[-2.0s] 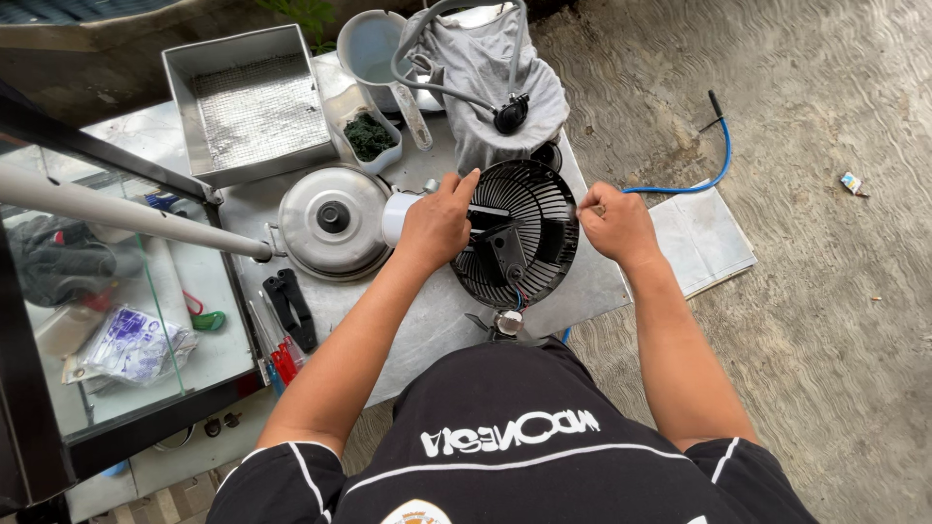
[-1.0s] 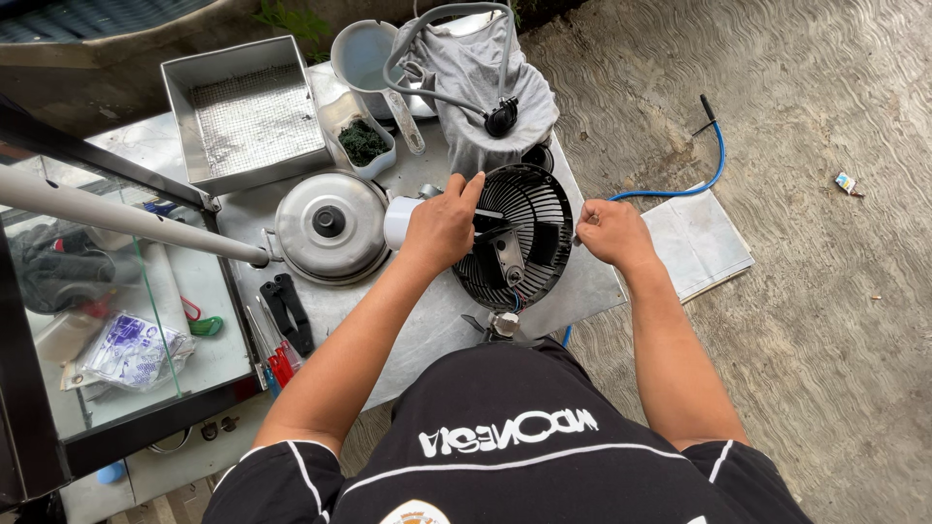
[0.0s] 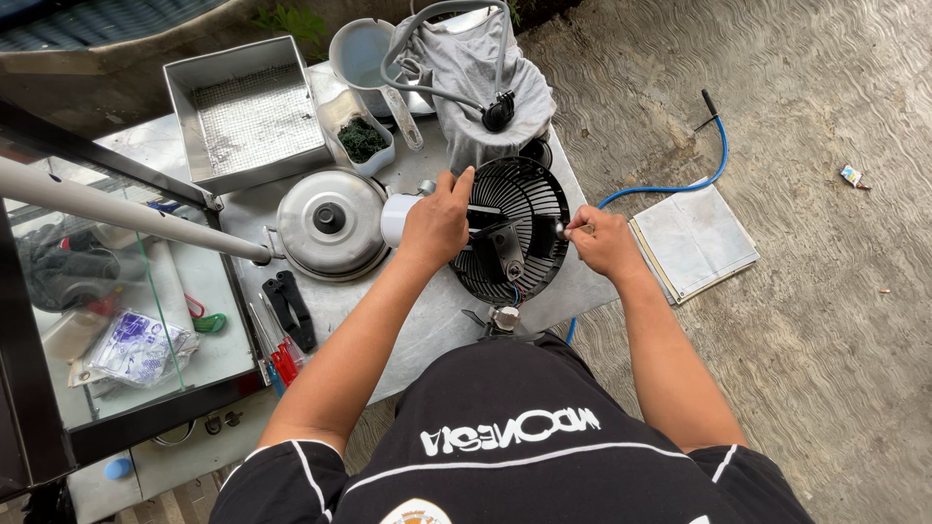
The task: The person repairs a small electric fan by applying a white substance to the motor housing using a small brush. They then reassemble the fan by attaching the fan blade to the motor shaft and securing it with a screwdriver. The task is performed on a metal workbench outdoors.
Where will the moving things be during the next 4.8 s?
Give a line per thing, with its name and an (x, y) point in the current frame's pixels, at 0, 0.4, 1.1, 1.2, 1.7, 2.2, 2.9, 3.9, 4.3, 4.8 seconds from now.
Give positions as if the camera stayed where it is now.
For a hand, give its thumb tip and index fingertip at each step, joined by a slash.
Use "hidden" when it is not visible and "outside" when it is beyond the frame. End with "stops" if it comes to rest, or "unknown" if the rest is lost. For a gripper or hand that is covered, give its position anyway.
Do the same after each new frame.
small wooden-handled brush: (575, 229) (584, 217) (567, 258) (577, 242) (556, 272) (550, 279) (547, 280) (541, 284) (539, 279) (542, 276)
black fan grille with white base: (507, 231) (509, 229) (511, 227) (511, 226) (513, 227) (513, 226) (512, 227) (512, 225) (514, 225) (520, 218)
left hand: (458, 215)/(469, 169) (455, 213)/(466, 168) (456, 215)/(466, 168) (456, 216)/(465, 167) (458, 213)/(470, 166) (456, 214)/(466, 168) (453, 216)/(461, 169) (450, 216)/(458, 170) (452, 216)/(459, 168) (468, 243)/(439, 211)
right hand: (570, 230)/(573, 232) (580, 222)/(582, 224) (572, 251)/(568, 254) (582, 240)/(580, 239) (558, 263)/(559, 266) (551, 265)/(552, 267) (551, 267)/(545, 273) (550, 272)/(551, 272) (535, 270)/(538, 278) (540, 277)/(542, 277)

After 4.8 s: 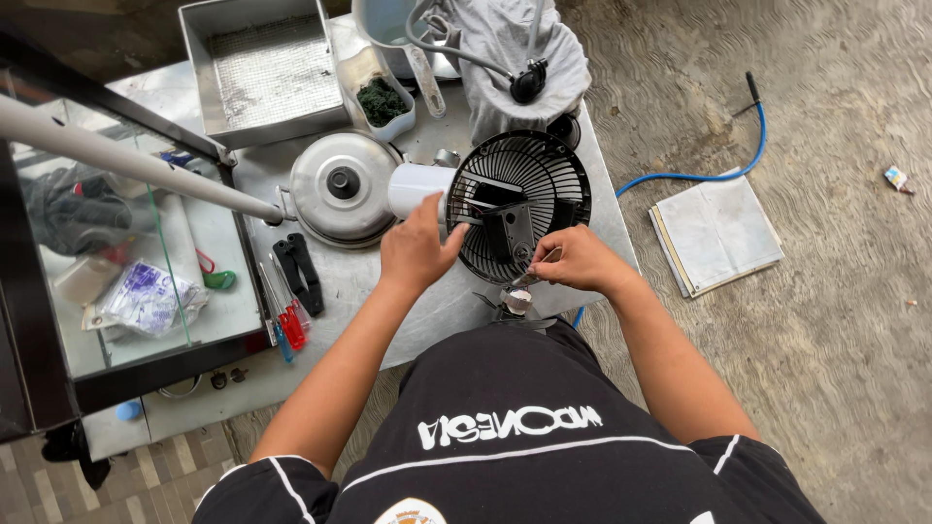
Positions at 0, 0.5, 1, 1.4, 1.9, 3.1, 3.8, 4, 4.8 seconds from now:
small wooden-handled brush: (534, 268) (526, 269) (524, 253) (502, 242) (543, 270) (557, 272) hidden hidden hidden
black fan grille with white base: (518, 207) (536, 209) (543, 205) (542, 199) (546, 200) (544, 207) (547, 206) stops
left hand: (463, 226)/(437, 190) (469, 232)/(458, 205) (482, 259)/(472, 236) (485, 250)/(470, 228) (485, 244)/(473, 225) (501, 268)/(498, 259) (502, 265)/(499, 253) (503, 265)/(497, 248) (501, 263)/(492, 241)
right hand: (533, 269)/(535, 269) (521, 261)/(515, 262) (532, 245)/(516, 253) (526, 233)/(510, 236) (540, 253)/(533, 257) (569, 261)/(559, 263) (570, 258)/(564, 260) (575, 259)/(574, 260) (577, 263)/(577, 263)

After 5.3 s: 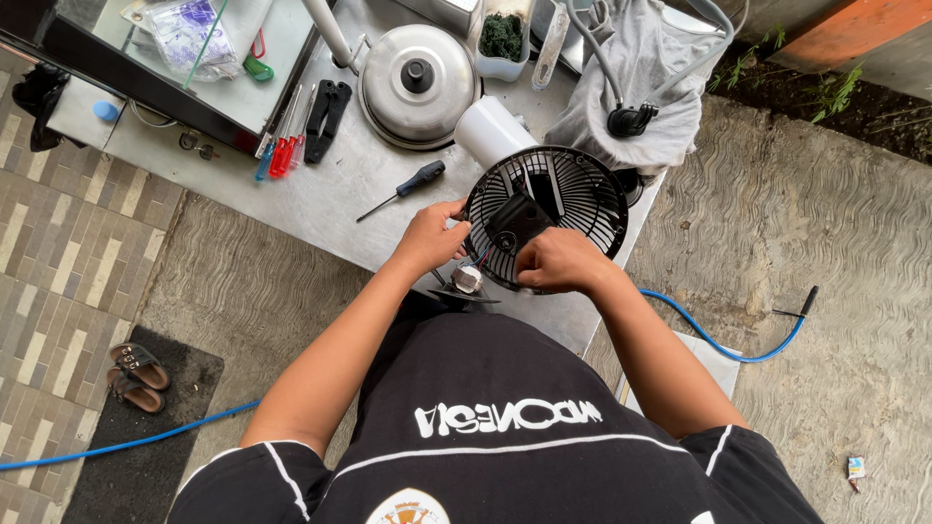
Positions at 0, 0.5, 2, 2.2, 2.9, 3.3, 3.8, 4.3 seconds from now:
small wooden-handled brush: hidden hidden (537, 257) (533, 273) (492, 210) (523, 232) (532, 267) (549, 269)
left hand: (466, 225)/(475, 197) (467, 225)/(477, 198) (468, 222)/(479, 198) (467, 222)/(478, 196) (471, 215)/(473, 194) (466, 211)/(471, 191) (463, 210)/(469, 192) (494, 216)/(493, 193)
right hand: (528, 278)/(525, 279) (537, 269)/(538, 269) (552, 256)/(542, 252) (548, 264)/(542, 262) (512, 218)/(498, 209) (542, 247)/(534, 240) (553, 274)/(543, 267) (559, 270)/(552, 260)

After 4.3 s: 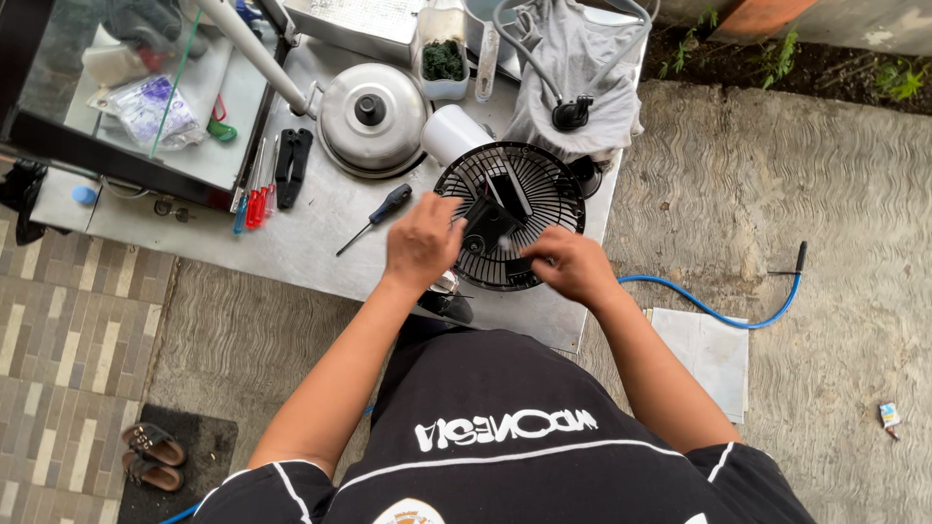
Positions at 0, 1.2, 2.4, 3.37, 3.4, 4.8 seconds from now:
small wooden-handled brush: (524, 263) (519, 215) (517, 212) (456, 196) (457, 191) (375, 185)
black fan grille with white base: (510, 215) (492, 223) (473, 235) (482, 223) stops
black motor housing: (486, 226) (474, 212) (484, 233) (464, 229) stops
left hand: (462, 223)/(456, 202) (479, 250)/(462, 171) (478, 233)/(474, 203) (421, 210)/(430, 175) (418, 216)/(430, 177) (300, 204)/(303, 180)
right hand: (534, 262)/(525, 254) (532, 233)/(524, 220) (548, 223)/(534, 212) (474, 214)/(466, 193) (471, 213)/(462, 193) (335, 190)/(338, 168)

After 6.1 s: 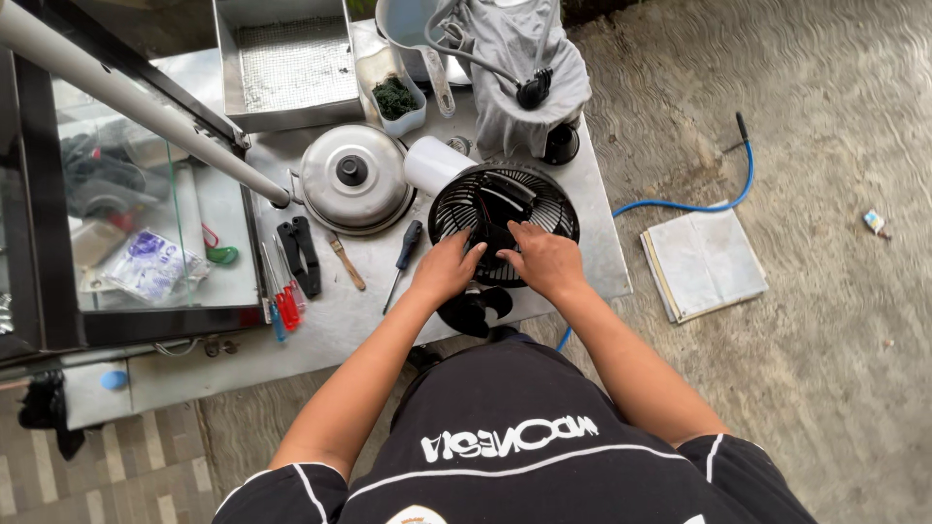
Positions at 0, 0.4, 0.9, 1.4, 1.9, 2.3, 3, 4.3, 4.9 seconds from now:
black fan grille with white base: (504, 224) (524, 223) (531, 217) (544, 209) (550, 208) (566, 202) (580, 216) stops
black motor housing: (495, 240) (512, 244) (514, 244) (515, 231) (520, 223) (526, 213) (523, 231) (530, 236) (539, 235)
black fan blade with silver motor: (475, 307) (475, 307) (475, 307) (475, 307) (506, 302) (499, 296) (491, 281) (493, 279) (490, 257)
left hand: (482, 246)/(468, 229) (447, 243)/(435, 250) (467, 256)/(468, 264) (477, 255)/(473, 268) (513, 317)/(485, 288) (509, 318)/(483, 288) (501, 302)/(482, 264) (505, 300)/(485, 256) (464, 233)/(437, 210)
right hand: (500, 253)/(511, 222) (532, 233)/(534, 228) (541, 235)/(510, 212) (529, 264)/(523, 195) (530, 255)/(527, 187) (535, 245)/(528, 183) (547, 234)/(525, 198) (537, 216)/(512, 195) (543, 206)/(511, 208)

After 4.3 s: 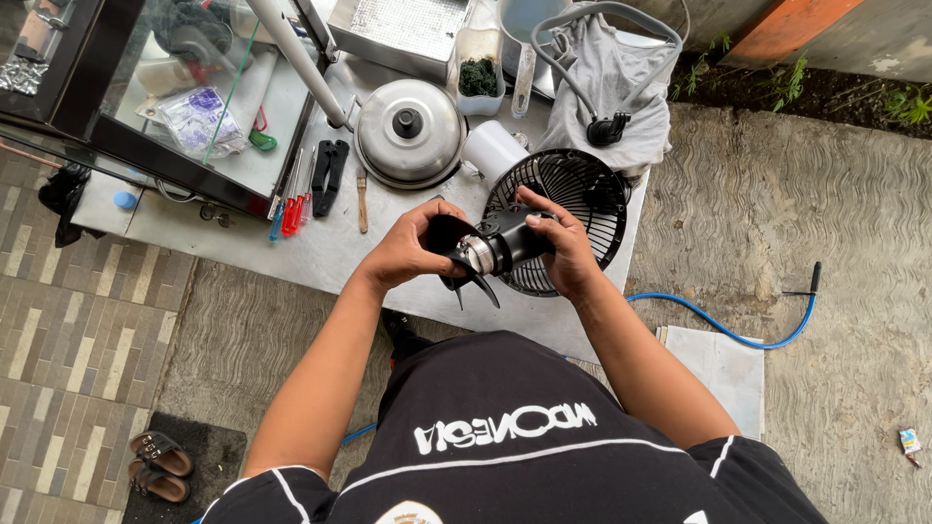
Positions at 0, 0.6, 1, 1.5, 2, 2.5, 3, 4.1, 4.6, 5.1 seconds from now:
black motor housing: (517, 236) (525, 238) (544, 220) (527, 211) (515, 217) (515, 221) (519, 228) (516, 224) (490, 204) (475, 223)
black fan blade with silver motor: (462, 253) (471, 236) (491, 194) (473, 183) (452, 198) (452, 201) (456, 208) (456, 201) (430, 209) (421, 230)
left hand: (459, 274)/(463, 228) (452, 195)/(444, 168) (470, 213)/(464, 156) (459, 192)/(459, 169) (426, 184)/(450, 186) (440, 198)/(463, 186) (450, 215)/(461, 192) (448, 209)/(461, 192) (410, 196)/(439, 189) (418, 226)/(439, 235)
right hand: (531, 219)/(521, 193) (541, 213)/(514, 203) (560, 195)/(526, 194) (552, 219)/(530, 196) (525, 227)/(515, 196) (516, 256)/(519, 195) (520, 270)/(523, 201) (524, 250)/(530, 188) (507, 245)/(522, 183) (484, 249)/(483, 190)

